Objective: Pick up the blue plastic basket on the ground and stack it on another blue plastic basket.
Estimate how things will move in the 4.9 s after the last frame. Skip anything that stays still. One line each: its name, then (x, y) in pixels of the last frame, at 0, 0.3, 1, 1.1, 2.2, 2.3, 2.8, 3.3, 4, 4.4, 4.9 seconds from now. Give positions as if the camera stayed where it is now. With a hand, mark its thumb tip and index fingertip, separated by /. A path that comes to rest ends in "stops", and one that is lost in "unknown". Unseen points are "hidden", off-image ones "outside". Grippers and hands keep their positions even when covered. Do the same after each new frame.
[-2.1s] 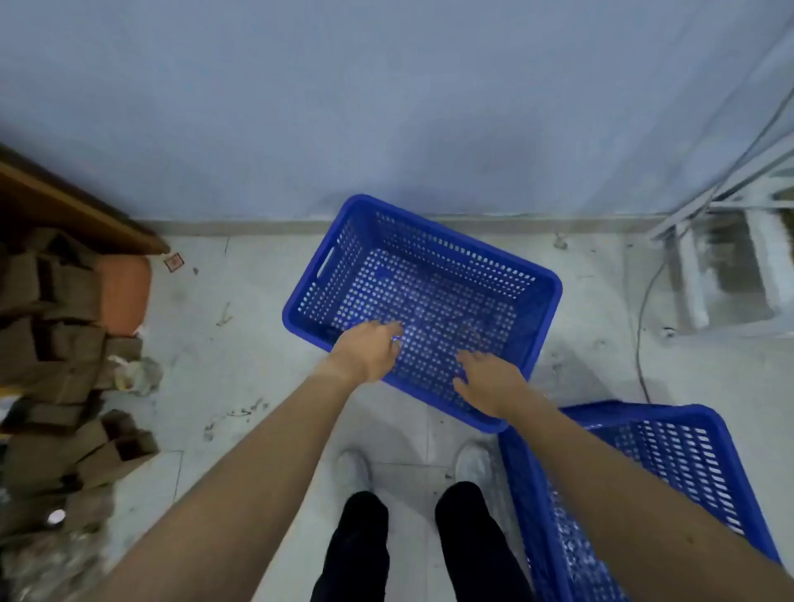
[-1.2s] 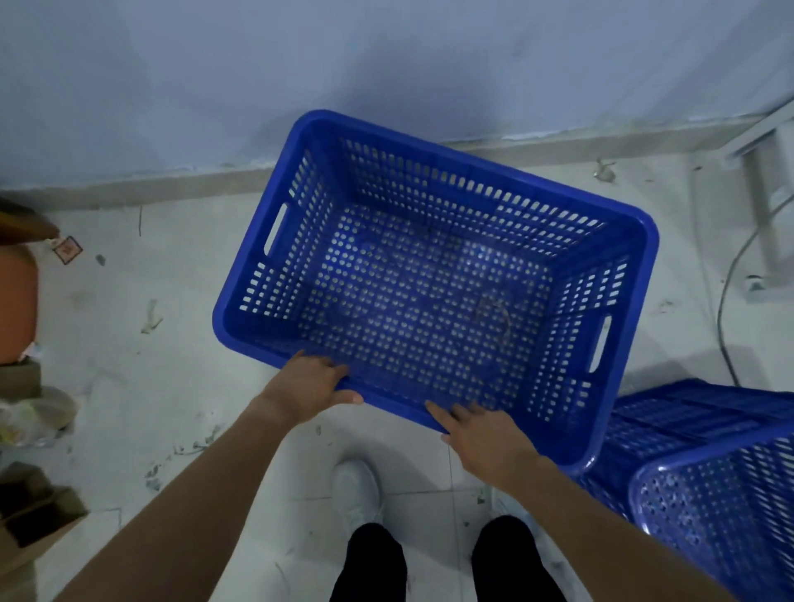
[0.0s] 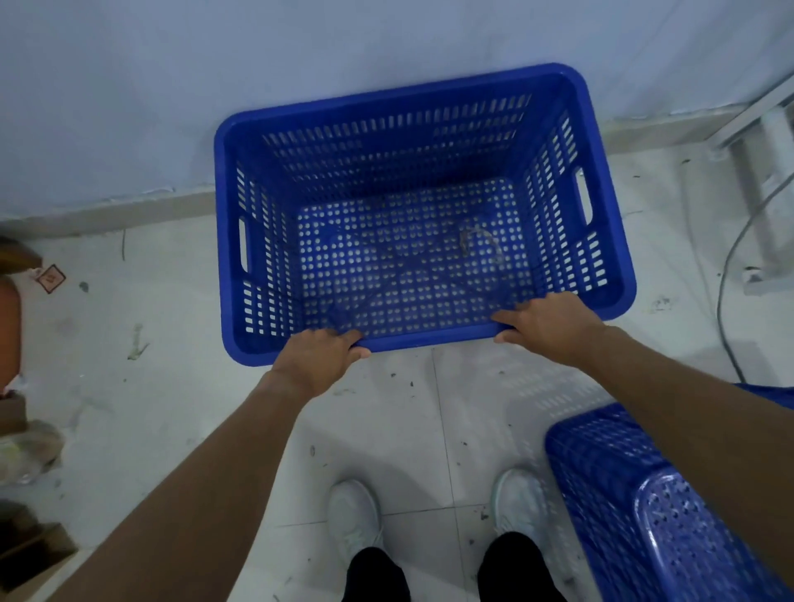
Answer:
blue plastic basket: (419, 230) (419, 230) (376, 224) stops
blue plastic basket: (689, 515) (689, 515) (689, 515) (689, 515) (619, 482) (610, 477) (605, 492) (664, 514) (714, 319) (518, 228) (435, 229)
left hand: (366, 348)/(359, 329) (369, 345)/(364, 311) outside/(657, 513) outside outside outside outside outside unknown
right hand: (495, 331)/(495, 312) (506, 330)/(510, 306) outside outside outside outside outside outside unknown

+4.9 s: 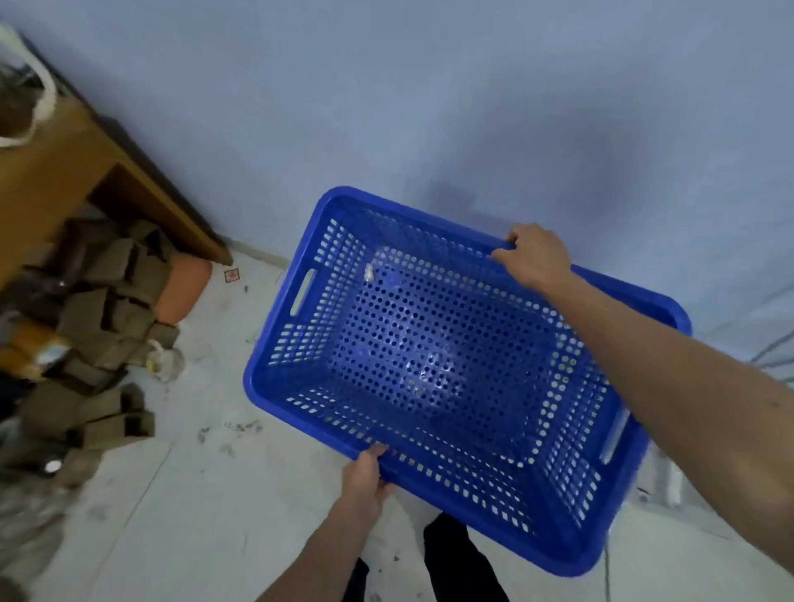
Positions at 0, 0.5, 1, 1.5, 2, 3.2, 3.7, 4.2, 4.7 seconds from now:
blue plastic basket: (453, 366) (442, 344) (452, 353) (451, 349) (452, 337) (452, 353) (458, 351) (456, 346) (453, 343)
left hand: (390, 450)/(389, 450) (407, 421)/(402, 422) (411, 426)/(409, 426) (416, 420)/(415, 420) (415, 384)/(414, 404) (340, 387)/(352, 375) (331, 384)/(346, 371) (322, 349)/(307, 309) (323, 339)/(312, 298)
right hand: (495, 252)/(509, 258) (483, 250)/(495, 243) (487, 250)/(499, 243) (493, 258)/(504, 242) (472, 326)/(485, 306) (500, 439)/(510, 432) (499, 448)/(513, 429) (581, 421)/(605, 387) (584, 420)/(607, 381)

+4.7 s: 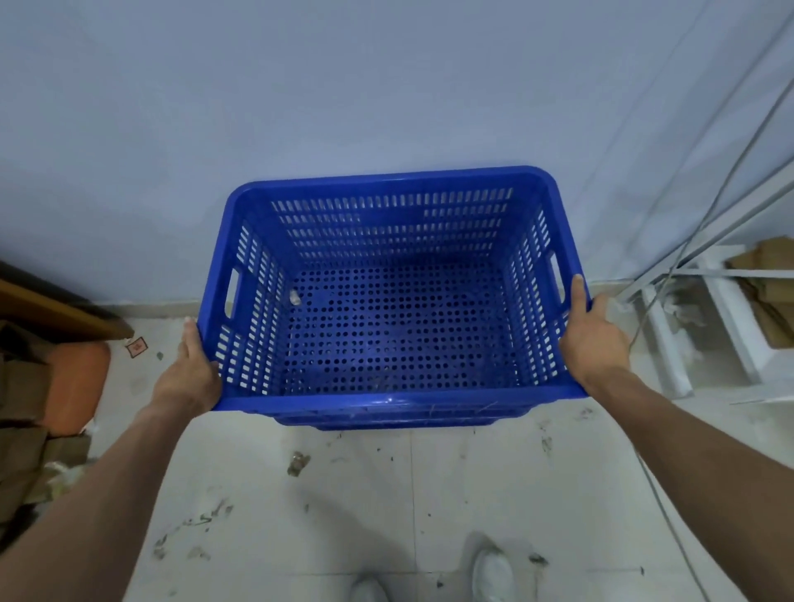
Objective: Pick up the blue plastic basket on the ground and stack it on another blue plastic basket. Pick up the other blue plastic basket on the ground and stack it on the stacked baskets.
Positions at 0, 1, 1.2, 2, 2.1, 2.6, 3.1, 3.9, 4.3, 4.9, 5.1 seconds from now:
blue plastic basket: (395, 304) (389, 305) (393, 308) (388, 336) stops
left hand: (231, 365)/(197, 318) (213, 362)/(201, 349) (234, 366)/(188, 338) (358, 598)/outside outside outside unknown
right hand: (576, 334)/(583, 278) (571, 322)/(580, 275) (565, 327)/(582, 279) outside/(656, 563) outside unknown

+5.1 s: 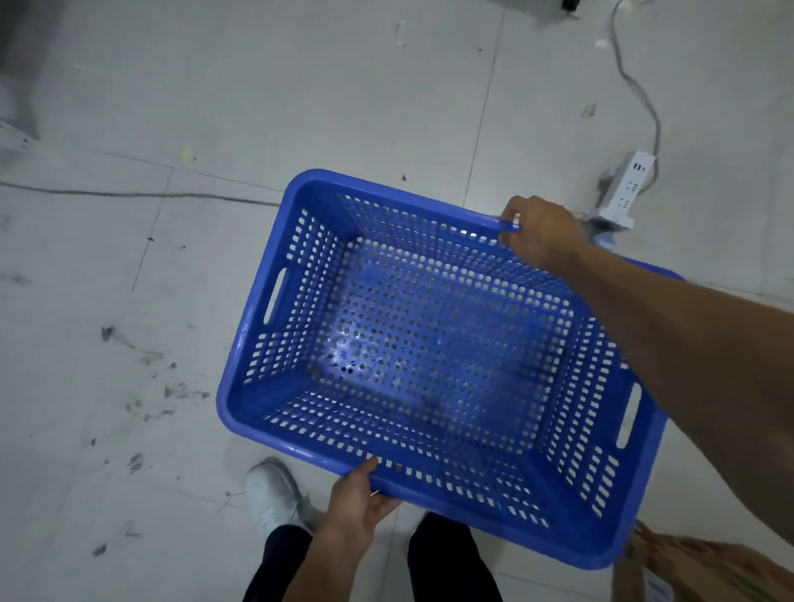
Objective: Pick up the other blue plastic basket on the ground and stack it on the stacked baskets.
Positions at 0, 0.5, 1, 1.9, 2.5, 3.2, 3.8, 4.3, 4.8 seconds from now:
lighter blue plastic basket: (444, 360) (432, 379) hidden hidden hidden hidden hidden hidden hidden
left hand: (382, 464)/(384, 460) outside/(295, 573) unknown
right hand: (504, 233)/(508, 219) (485, 62)/(491, 33) unknown

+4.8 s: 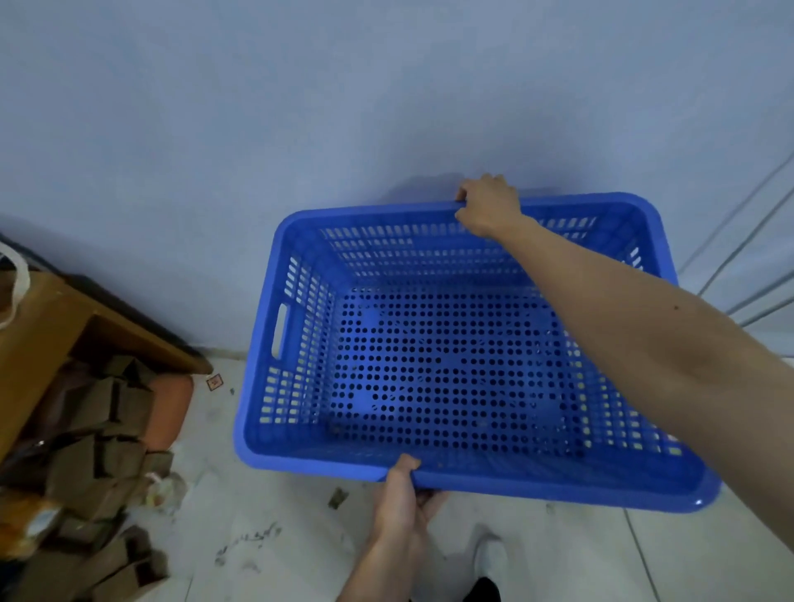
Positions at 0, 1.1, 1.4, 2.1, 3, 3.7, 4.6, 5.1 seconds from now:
lighter blue plastic basket: (465, 354) (458, 359) (456, 347) (460, 365) (448, 363) (453, 355) (452, 363) (451, 353)
left hand: (419, 461)/(421, 467) (410, 454)/(417, 460) (427, 425)/(437, 434) (420, 454)/(400, 474) (308, 429)/(312, 416) (293, 430)/(307, 411) (347, 431)/(316, 416) (268, 364)/(243, 350)
right hand: (465, 210)/(463, 201) (434, 233)/(443, 201) (417, 342)/(412, 299) (504, 444)/(509, 439) (497, 445)/(510, 451) (495, 442)/(520, 428) (534, 441)/(558, 410) (638, 385)/(661, 333)

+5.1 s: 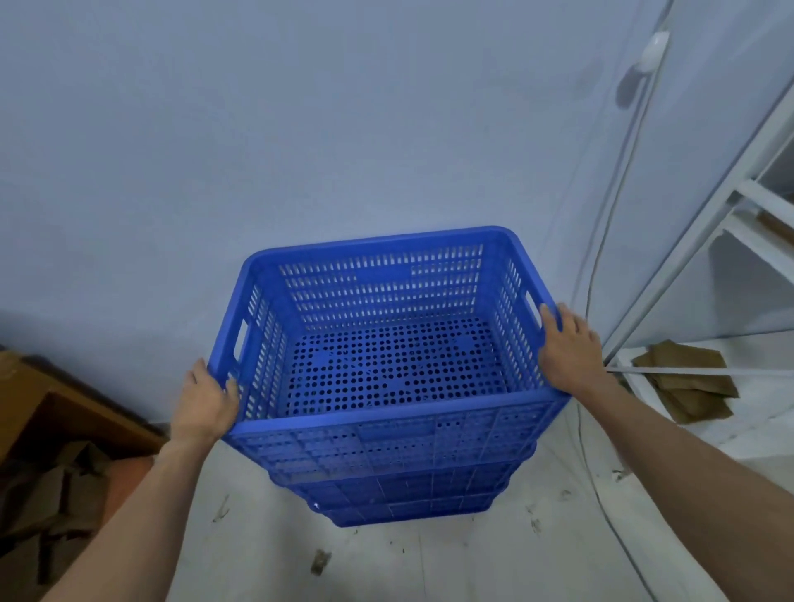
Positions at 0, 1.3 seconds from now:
left hand: (232, 383)/(208, 375) (271, 405)/(225, 386)
right hand: (542, 351)/(548, 306) (511, 347)/(526, 322)

